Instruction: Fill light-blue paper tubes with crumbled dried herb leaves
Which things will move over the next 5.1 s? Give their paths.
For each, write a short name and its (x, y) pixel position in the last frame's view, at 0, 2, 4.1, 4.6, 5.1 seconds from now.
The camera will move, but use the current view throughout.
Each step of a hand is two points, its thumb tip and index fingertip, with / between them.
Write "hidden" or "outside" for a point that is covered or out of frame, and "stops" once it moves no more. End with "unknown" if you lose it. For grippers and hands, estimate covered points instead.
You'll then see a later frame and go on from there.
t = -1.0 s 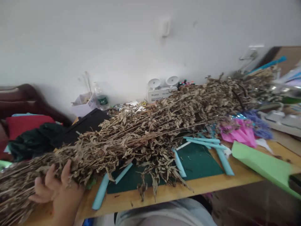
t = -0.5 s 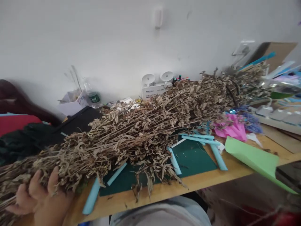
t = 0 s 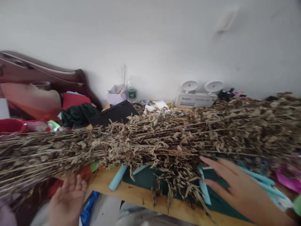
bundle of dried herb stalks: (158, 137) (156, 130) (154, 92) (153, 92) (166, 95)
left hand: (66, 181)/(76, 176) (73, 154)/(96, 130) unknown
right hand: (208, 175)/(199, 159) (145, 131)/(152, 110) (155, 68)/(153, 67) (190, 141)/(182, 141) unknown

